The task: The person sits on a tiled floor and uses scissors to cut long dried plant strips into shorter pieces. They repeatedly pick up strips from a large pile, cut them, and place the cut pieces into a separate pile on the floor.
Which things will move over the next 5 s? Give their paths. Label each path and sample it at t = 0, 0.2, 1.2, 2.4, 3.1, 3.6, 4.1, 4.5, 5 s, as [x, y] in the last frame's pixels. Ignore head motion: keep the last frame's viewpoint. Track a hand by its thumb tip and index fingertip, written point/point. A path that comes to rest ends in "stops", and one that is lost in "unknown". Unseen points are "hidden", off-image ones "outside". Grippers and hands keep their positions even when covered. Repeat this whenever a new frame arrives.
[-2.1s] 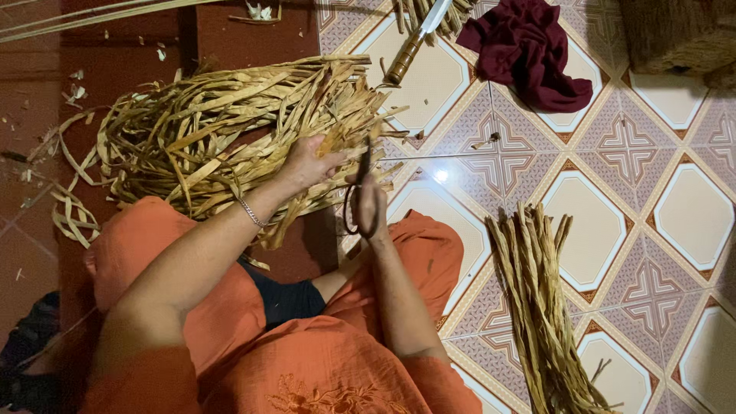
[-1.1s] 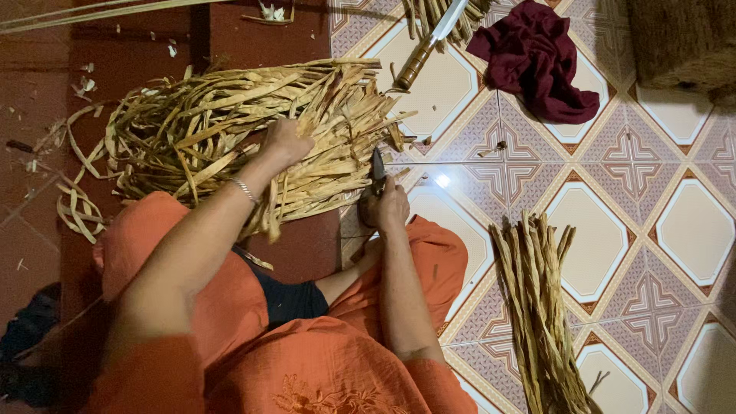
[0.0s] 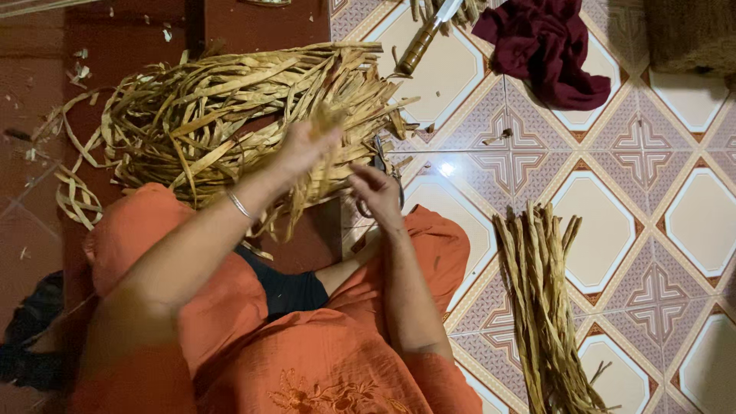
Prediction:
black metal scissors: [388, 173] [388, 173] [388, 173] [347, 167] [352, 176] [358, 175] [364, 183] [343, 226] [343, 226]
bunch of dried plant strips: [316, 149] [279, 120] [324, 150] [310, 139] [322, 142] [326, 150] [327, 155] [343, 160] [359, 148]
left hand: [337, 129]/[345, 124] [300, 79]/[304, 91] [344, 146]/[339, 149] [335, 126]/[324, 128] [345, 143]/[338, 146] [351, 151]/[341, 152] [350, 153]/[347, 158] [359, 157]/[360, 156] [401, 157]/[398, 126]
right hand: [354, 179]/[353, 171] [360, 173]/[366, 170] [334, 171]/[334, 172] [364, 168]/[342, 153] [355, 172]/[342, 162] [376, 164]/[348, 168] [371, 169]/[382, 165] [362, 140]/[354, 110] [340, 167]/[337, 152]

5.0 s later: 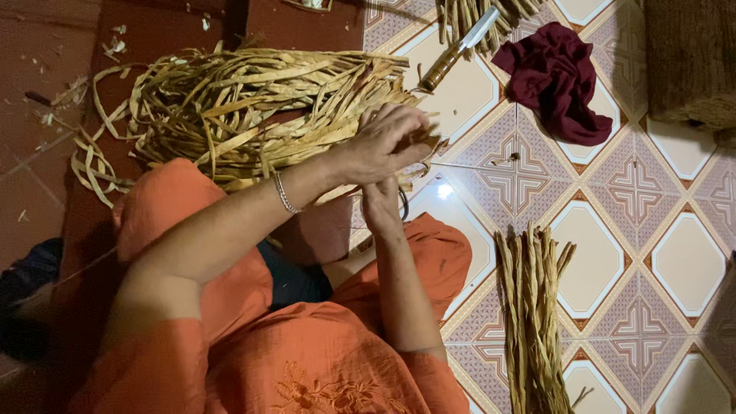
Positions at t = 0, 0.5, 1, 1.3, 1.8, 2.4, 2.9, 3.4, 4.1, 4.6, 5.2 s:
black metal scissors: [401, 202] [401, 202] [401, 202] [401, 202] [401, 202] [401, 202] [401, 202] [393, 182] [448, 147] [495, 152] [522, 164]
bunch of dried plant strips: [385, 149] [447, 162] [618, 140] [570, 182] [373, 182] [326, 190] [307, 117] [299, 125] [326, 129] [342, 146] [350, 147]
left hand: [427, 161]/[425, 133] [288, 190]/[291, 173] [353, 194]/[339, 196] [402, 161]/[437, 175] [332, 36]/[362, 51] [315, 103]/[329, 107] [347, 109]/[340, 114] [335, 113]/[331, 118] [353, 123]/[350, 126] [370, 143]/[367, 141] [375, 151]/[372, 153]
right hand: [365, 165]/[360, 152] [560, 160]/[546, 152] [721, 156]/[702, 135] [644, 201]/[614, 187] [408, 244]/[401, 229] [332, 266]/[342, 250] [350, 201]/[346, 193] [384, 199]/[395, 188] [374, 181]/[348, 170] [401, 184]/[380, 170] [417, 186]/[389, 175]

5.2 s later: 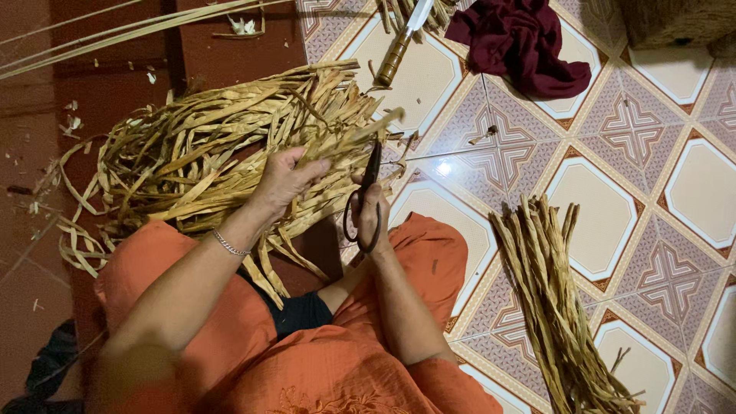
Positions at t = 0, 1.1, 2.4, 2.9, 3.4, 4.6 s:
black metal scissors: [368, 189] [414, 189] [373, 187] [333, 186] [338, 190] [353, 170]
bunch of dried plant strips: [301, 167] [278, 164] [278, 160] [276, 165] [271, 162] [250, 157]
left hand: [326, 164]/[325, 166] [292, 154]/[292, 168] [282, 142]/[292, 157] [285, 146]/[298, 156] [278, 140]/[289, 154] [246, 137]/[270, 151]
right hand: [376, 186]/[353, 180] [428, 175]/[384, 172] [374, 176]/[353, 182] [315, 197]/[340, 176] [327, 187]/[343, 187] [344, 170]/[359, 165]

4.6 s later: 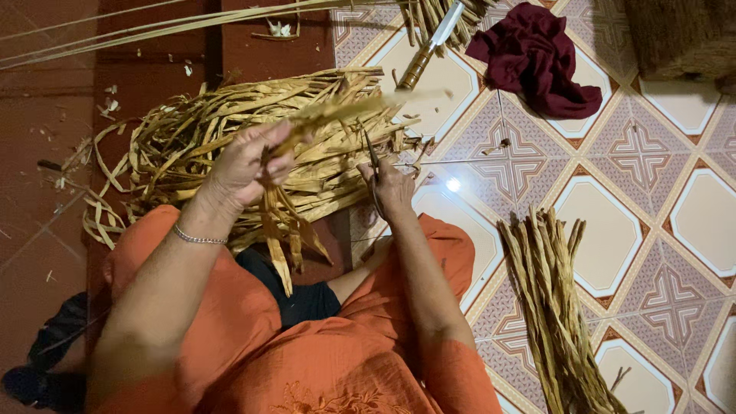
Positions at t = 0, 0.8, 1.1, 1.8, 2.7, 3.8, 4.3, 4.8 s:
black metal scissors: [375, 168] [382, 200] [385, 217] [385, 217] [385, 217] [358, 185] [346, 184] [349, 165]
bunch of dried plant strips: [282, 144] [326, 166] [344, 170] [661, 328] [563, 371] hidden hidden hidden
left hand: [281, 124]/[301, 139] [328, 174]/[348, 148] [340, 202]/[348, 159] [317, 207]/[320, 162] [309, 207]/[304, 174] [247, 188]/[288, 164] [248, 171]/[262, 128] [295, 126]/[296, 136]
right hand: [363, 170]/[378, 167] [341, 171]/[335, 173] [342, 176]/[341, 188] [702, 364]/[682, 341] [580, 407]/outside [376, 202]/[380, 188] [352, 204]/[355, 188] [359, 185]/[364, 172]

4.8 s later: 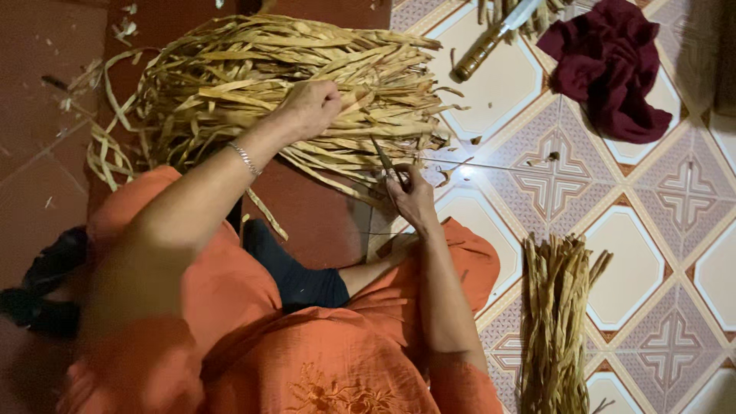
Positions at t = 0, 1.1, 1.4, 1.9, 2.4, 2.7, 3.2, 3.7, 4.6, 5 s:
black metal scissors: [392, 173] [413, 185] [415, 185] [456, 196] [456, 190] [453, 189] [459, 188] [466, 186] [429, 173] [418, 177]
small bunch of dried plant strips: [343, 98] [381, 148] [380, 150] [369, 123] [343, 137] [347, 131] [376, 153] [394, 189] [382, 147] [382, 148]
left hand: [333, 105]/[332, 116] [398, 150]/[390, 157] [398, 159]/[388, 167] [379, 122]/[378, 125] [343, 144]/[352, 142] [371, 138]/[358, 137] [370, 161]/[361, 160] [382, 214]/[372, 200] [398, 147]/[388, 150] [398, 152]/[392, 151]
right hand: [389, 182]/[396, 168] [392, 192]/[395, 175] [397, 196]/[395, 180] [471, 193]/[436, 179] [461, 184]/[438, 174] [454, 179]/[433, 174] [443, 173]/[430, 174] [426, 175]/[434, 178] [401, 176]/[404, 162] [400, 180]/[394, 165]

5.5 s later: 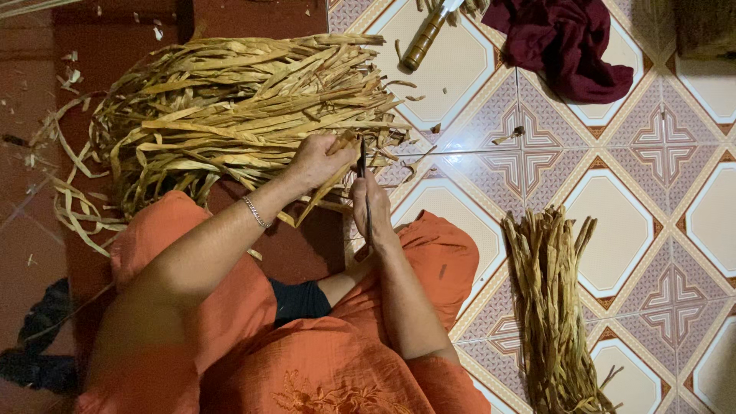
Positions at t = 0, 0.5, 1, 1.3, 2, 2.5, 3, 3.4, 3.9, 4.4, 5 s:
black metal scissors: [362, 173] [410, 178] [439, 182] [389, 170] [361, 182] [363, 177] [410, 177] [411, 177] [358, 173] [362, 174] [391, 175]
small bunch of dried plant strips: [338, 149] [316, 142] [327, 200] [335, 160] [326, 153] [333, 156] [264, 103] [275, 145] [319, 138] [329, 147] [310, 114]
left hand: [353, 151]/[340, 163] [331, 138]/[335, 138] [319, 202]/[329, 202] [354, 177]/[349, 150] [350, 159]/[346, 152] [353, 167]/[351, 162] [287, 102]/[284, 98] [286, 149]/[295, 144] [344, 148]/[325, 152] [351, 156]/[345, 154] [334, 119]/[325, 119]
right hand: [360, 181]/[356, 172] [437, 169]/[400, 163] [471, 180]/[432, 163] [393, 165]/[378, 169] [356, 181]/[359, 162] [360, 182]/[355, 178] [439, 165]/[399, 160] [439, 166]/[401, 161] [366, 172]/[354, 178] [363, 178]/[350, 178] [408, 160]/[379, 166]

